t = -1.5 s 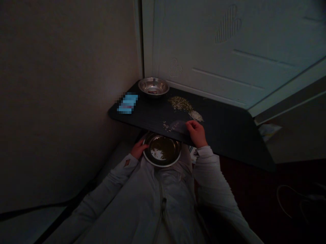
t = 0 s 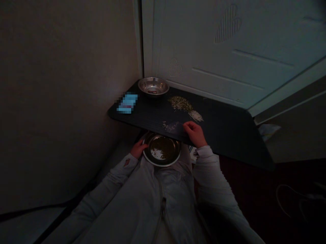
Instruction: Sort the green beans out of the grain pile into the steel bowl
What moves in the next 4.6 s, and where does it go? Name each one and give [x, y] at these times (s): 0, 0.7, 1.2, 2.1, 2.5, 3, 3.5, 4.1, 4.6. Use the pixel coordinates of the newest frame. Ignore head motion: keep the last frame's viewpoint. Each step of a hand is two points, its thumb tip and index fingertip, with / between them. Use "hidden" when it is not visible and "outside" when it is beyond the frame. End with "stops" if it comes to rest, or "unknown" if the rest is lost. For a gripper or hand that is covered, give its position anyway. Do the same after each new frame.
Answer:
translucent plastic card: [176, 128] [176, 124] [174, 125] [165, 125] [163, 127] [183, 119] [186, 121] [186, 124] [186, 125]
right hand: [184, 126]/[183, 128] [184, 122]/[182, 124] [182, 123]/[180, 125] [173, 123]/[171, 124] [172, 125]/[170, 126] [192, 121]/[190, 122] [194, 122]/[193, 124] stops

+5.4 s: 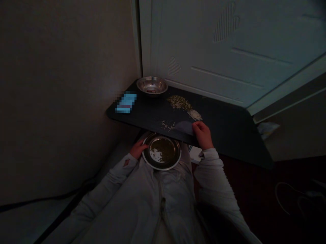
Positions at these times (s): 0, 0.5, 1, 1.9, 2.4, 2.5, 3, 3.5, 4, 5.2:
translucent plastic card: [184, 127] [178, 133] [179, 125] [173, 123] [163, 124] [162, 125] [161, 127] [161, 124] [173, 122] [179, 123]
left hand: [149, 146]/[151, 140] [149, 146]/[151, 140] [148, 145]/[150, 140] [144, 142]/[144, 139] stops
right hand: [194, 125]/[192, 128] [186, 132]/[185, 133] [188, 123]/[187, 126] [180, 120]/[179, 121] [172, 121]/[170, 122] [171, 122]/[169, 123] [171, 124]/[170, 125] [169, 124]/[170, 125] [179, 124]/[180, 126] [186, 126]/[185, 127]

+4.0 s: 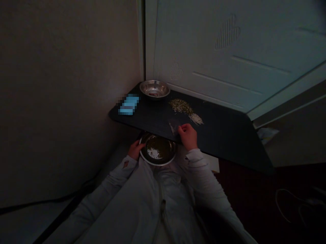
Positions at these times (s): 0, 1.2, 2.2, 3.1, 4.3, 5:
translucent plastic card: [174, 125] [180, 127] [192, 121] [180, 107] [172, 110] [169, 116]
right hand: [179, 127]/[180, 129] [187, 130]/[186, 130] [197, 121]/[197, 123] [186, 108]/[185, 106] [177, 114]/[176, 115] [176, 121]/[175, 121]

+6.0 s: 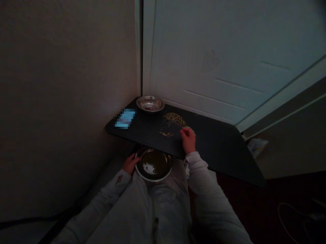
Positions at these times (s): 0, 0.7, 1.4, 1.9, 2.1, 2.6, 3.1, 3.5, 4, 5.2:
translucent plastic card: [176, 132] [161, 127] [162, 127] [163, 124] [160, 126] [159, 133] [168, 132] [169, 139] [163, 144] [173, 132]
right hand: [182, 131]/[181, 131] [167, 127]/[167, 125] [168, 127]/[167, 125] [168, 124]/[167, 122] [165, 126]/[163, 125] [165, 133]/[162, 132] [175, 133]/[173, 131] [176, 138]/[175, 137] [169, 144]/[168, 143] [180, 133]/[179, 132]

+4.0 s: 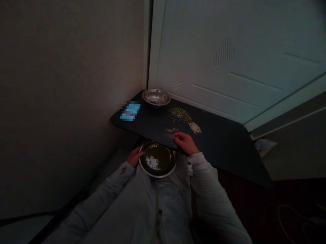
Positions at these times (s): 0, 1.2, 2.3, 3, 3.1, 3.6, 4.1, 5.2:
translucent plastic card: [168, 139] [179, 127] [171, 133] [173, 134] [173, 134] [174, 135] [171, 134] [170, 136]
right hand: [174, 139]/[173, 138] [186, 129]/[184, 127] [179, 132]/[177, 132] [182, 133]/[181, 134] [182, 134]/[180, 134] [182, 133]/[181, 134] [179, 135]/[178, 135] [178, 135]/[177, 136]

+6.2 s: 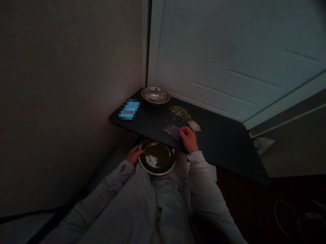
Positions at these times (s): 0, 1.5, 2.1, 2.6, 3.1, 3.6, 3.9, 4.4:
translucent plastic card: [173, 131] [165, 128] [160, 131] [159, 134] [159, 136] [175, 126] [173, 128] [170, 130]
right hand: [180, 131]/[179, 131] [173, 128]/[172, 129] [168, 129]/[166, 129] [166, 132]/[164, 132] [166, 134]/[165, 134] [183, 126]/[181, 127] [180, 128]/[178, 128] [178, 128]/[177, 128]

